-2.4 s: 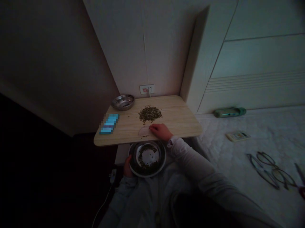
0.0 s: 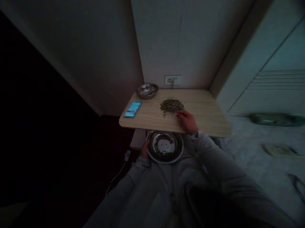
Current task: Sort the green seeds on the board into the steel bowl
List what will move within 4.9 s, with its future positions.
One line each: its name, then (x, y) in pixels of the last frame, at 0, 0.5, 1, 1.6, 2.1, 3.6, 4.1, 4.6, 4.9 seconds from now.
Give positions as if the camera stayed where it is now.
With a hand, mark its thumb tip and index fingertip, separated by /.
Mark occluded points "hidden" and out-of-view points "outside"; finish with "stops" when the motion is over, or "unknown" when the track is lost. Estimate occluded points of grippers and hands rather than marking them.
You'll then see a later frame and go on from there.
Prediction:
clear plastic protractor: (173, 112) (172, 109) (170, 110) (167, 114) (167, 114) (166, 115) stops
right hand: (178, 115)/(176, 114) (176, 111)/(173, 110) (175, 111)/(172, 110) (174, 113)/(170, 112) (173, 114)/(170, 113) (173, 115)/(170, 113) stops

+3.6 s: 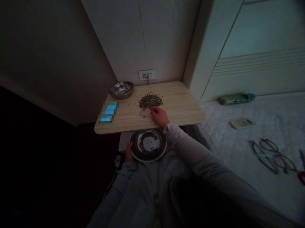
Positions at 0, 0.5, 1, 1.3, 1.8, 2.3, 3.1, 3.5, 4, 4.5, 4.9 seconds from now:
clear plastic protractor: (145, 113) (145, 114) (145, 113) (145, 114) (146, 113) (145, 115) (144, 119) (144, 121) (144, 120) (147, 112) (151, 110)
right hand: (152, 112)/(150, 110) (152, 113)/(149, 110) (152, 113)/(149, 110) (152, 113)/(150, 111) (152, 113)/(150, 111) (152, 113)/(149, 111) (151, 115)/(148, 115) (150, 117)/(148, 117) (151, 116)/(148, 117) (155, 112)/(151, 110) (158, 109)/(155, 107)

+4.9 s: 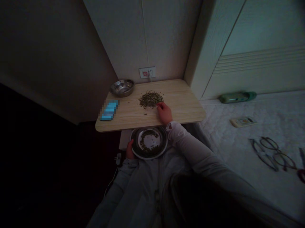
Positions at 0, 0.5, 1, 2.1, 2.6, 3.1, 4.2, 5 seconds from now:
clear plastic protractor: (152, 108) (152, 109) (150, 111) (149, 111) (147, 113) (149, 114) (152, 115) (151, 118)
right hand: (158, 107)/(156, 105) (158, 108)/(155, 107) (157, 108)/(155, 108) (156, 109)/(154, 107) (154, 111)/(152, 111) (157, 111)/(153, 110) (160, 112)/(157, 112) (158, 114)/(155, 114)

